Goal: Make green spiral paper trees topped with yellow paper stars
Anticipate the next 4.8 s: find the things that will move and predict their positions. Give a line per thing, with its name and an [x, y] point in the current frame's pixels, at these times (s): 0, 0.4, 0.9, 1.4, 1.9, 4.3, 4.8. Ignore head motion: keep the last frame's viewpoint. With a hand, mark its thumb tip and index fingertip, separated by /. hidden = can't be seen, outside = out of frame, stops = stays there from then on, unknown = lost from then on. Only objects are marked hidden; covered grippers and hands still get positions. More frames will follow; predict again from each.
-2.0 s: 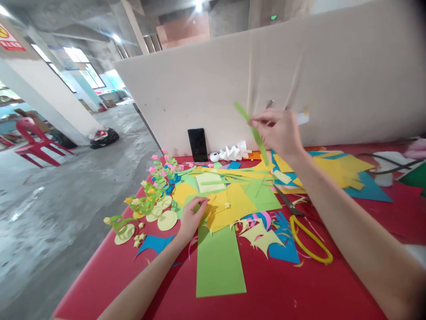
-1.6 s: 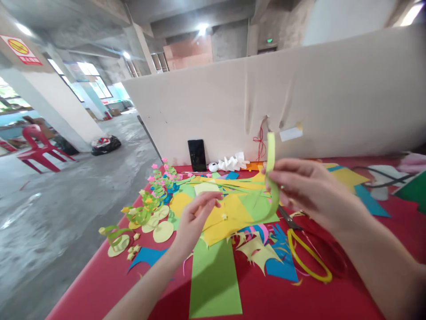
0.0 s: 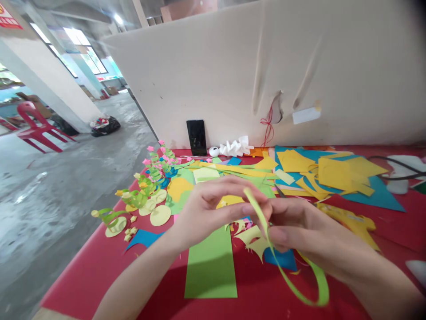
long green paper strip: [293, 286] [261, 249] [273, 258] [254, 264] [258, 275] [266, 249] [264, 256]
left hand: [257, 205]/[271, 201] [251, 191]/[261, 208] [262, 215]/[269, 209] [261, 217]/[263, 217] [269, 236]/[273, 240] [262, 231]/[280, 219] [267, 241]/[276, 201]
right hand: [258, 228]/[263, 232] [260, 217]/[264, 223] [267, 218]/[264, 218] [271, 210]/[269, 211] [273, 225]/[269, 223] [281, 233]/[280, 234] [264, 229]/[257, 221]

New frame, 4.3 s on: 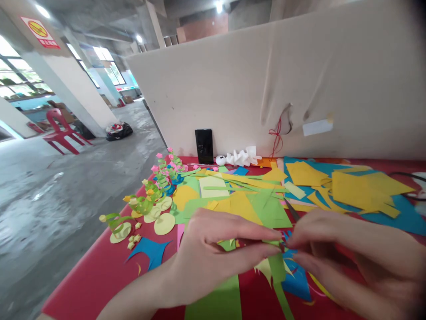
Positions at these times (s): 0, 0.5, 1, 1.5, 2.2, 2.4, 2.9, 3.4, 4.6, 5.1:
long green paper strip: [278, 277] [276, 286] [276, 277] [283, 306] [266, 317] [294, 278] hidden hidden [256, 277] [254, 288]
left hand: [273, 255]/[294, 244] [278, 267]/[289, 223] [282, 252]/[287, 261] [290, 284]/[281, 288] [298, 307]/[285, 298] [303, 294]/[284, 277] [302, 275]/[284, 270] [279, 248]/[273, 246] [281, 251]/[293, 249] [281, 247]/[290, 238]
right hand: [295, 259]/[294, 260] [276, 254]/[268, 244] [288, 247]/[286, 251] [294, 279]/[274, 264] [298, 296]/[291, 291] [296, 277]/[286, 274] unknown

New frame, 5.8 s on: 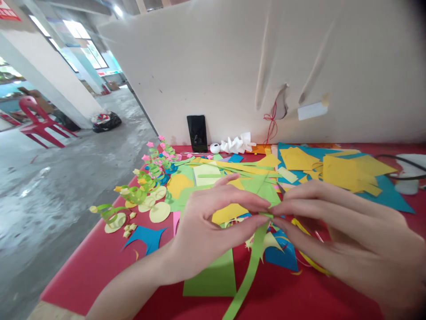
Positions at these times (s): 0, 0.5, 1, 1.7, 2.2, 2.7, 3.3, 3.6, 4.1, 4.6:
long green paper strip: [253, 264] [246, 263] [269, 265] [287, 266] [306, 270] [295, 272] [293, 276] [292, 276] [306, 288] [294, 284]
left hand: [262, 221]/[269, 213] [267, 223]/[271, 215] [267, 228]/[270, 237] [260, 232]/[265, 239] [266, 226]/[266, 226] [269, 230]/[273, 231] [270, 233]/[275, 233] [266, 231]/[266, 234] [270, 238]/[275, 240] [264, 237]/[260, 243]
right hand: [281, 212]/[279, 216] [276, 211]/[276, 216] [282, 221]/[274, 226] [272, 225]/[268, 224] [269, 219]/[267, 218] [260, 231]/[263, 235] [260, 238]/[263, 236] [260, 241]/[262, 235] [262, 237]/[269, 239] [254, 242]/[264, 244]

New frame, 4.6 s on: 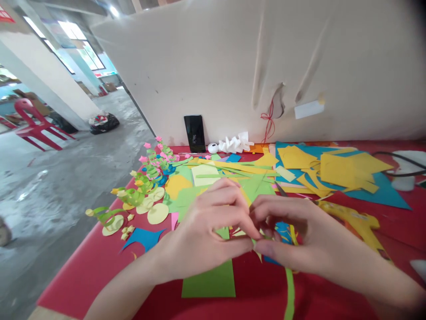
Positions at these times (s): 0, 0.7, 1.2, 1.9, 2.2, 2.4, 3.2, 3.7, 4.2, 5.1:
long green paper strip: [290, 284] [289, 284] [288, 289] [299, 297] [303, 293] [286, 283] [278, 273] [280, 276] [288, 295] [295, 299]
left hand: [260, 238]/[256, 243] [262, 239]/[263, 243] [269, 246]/[273, 244] [270, 250]/[271, 251] [267, 241]/[271, 241] [259, 230]/[262, 236] [269, 239]/[273, 236] [260, 232]/[258, 238] [271, 256]/[270, 253] [272, 255]/[272, 252]
right hand: [250, 243]/[260, 245] [254, 241]/[263, 244] [262, 243]/[270, 246] [262, 249]/[273, 252] [260, 249]/[261, 244] [256, 249]/[256, 238] [259, 240]/[265, 243] [253, 252]/[255, 239] [262, 250]/[265, 250] [263, 249]/[265, 247]

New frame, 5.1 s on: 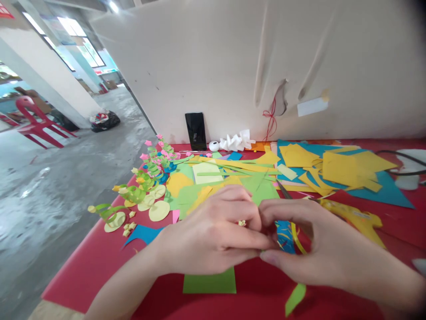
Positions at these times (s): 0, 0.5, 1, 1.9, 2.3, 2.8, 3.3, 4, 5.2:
long green paper strip: [298, 295] [300, 294] [288, 283] [276, 246] [275, 240] [285, 262] [270, 264] [266, 245] [285, 270]
left hand: [274, 251]/[274, 249] [276, 250]/[272, 248] [277, 241]/[262, 239] [276, 242]/[261, 242] [283, 245]/[263, 239] [269, 232]/[271, 229] [273, 234]/[265, 236] [272, 239]/[271, 240] [271, 241]/[273, 240]
right hand: [265, 246]/[266, 244] [261, 246]/[267, 247] [255, 240]/[257, 239] [252, 254]/[257, 240] [251, 247]/[258, 241] [257, 235]/[261, 234] [252, 240]/[256, 238] [254, 249]/[259, 241] [261, 242]/[262, 240]

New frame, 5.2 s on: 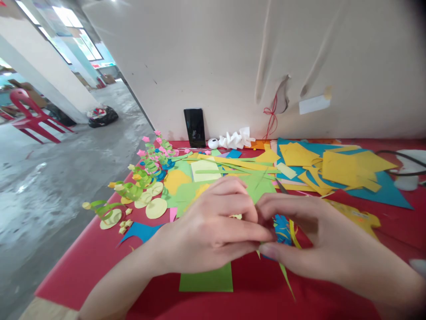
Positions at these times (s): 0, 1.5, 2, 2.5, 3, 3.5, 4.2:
long green paper strip: [284, 274] [299, 294] [304, 291] [280, 245] [292, 240] [285, 251] [277, 251]
left hand: [270, 242]/[272, 241] [271, 254]/[271, 253] [280, 256]/[275, 249] [274, 241]/[263, 240] [282, 255]/[277, 245] [283, 245]/[266, 245] [284, 255]/[265, 248]
right hand: [260, 243]/[261, 242] [260, 248]/[265, 253] [263, 248]/[266, 252] [256, 242]/[258, 240] [264, 242]/[265, 246] [256, 246]/[259, 243] [255, 257]/[258, 245]

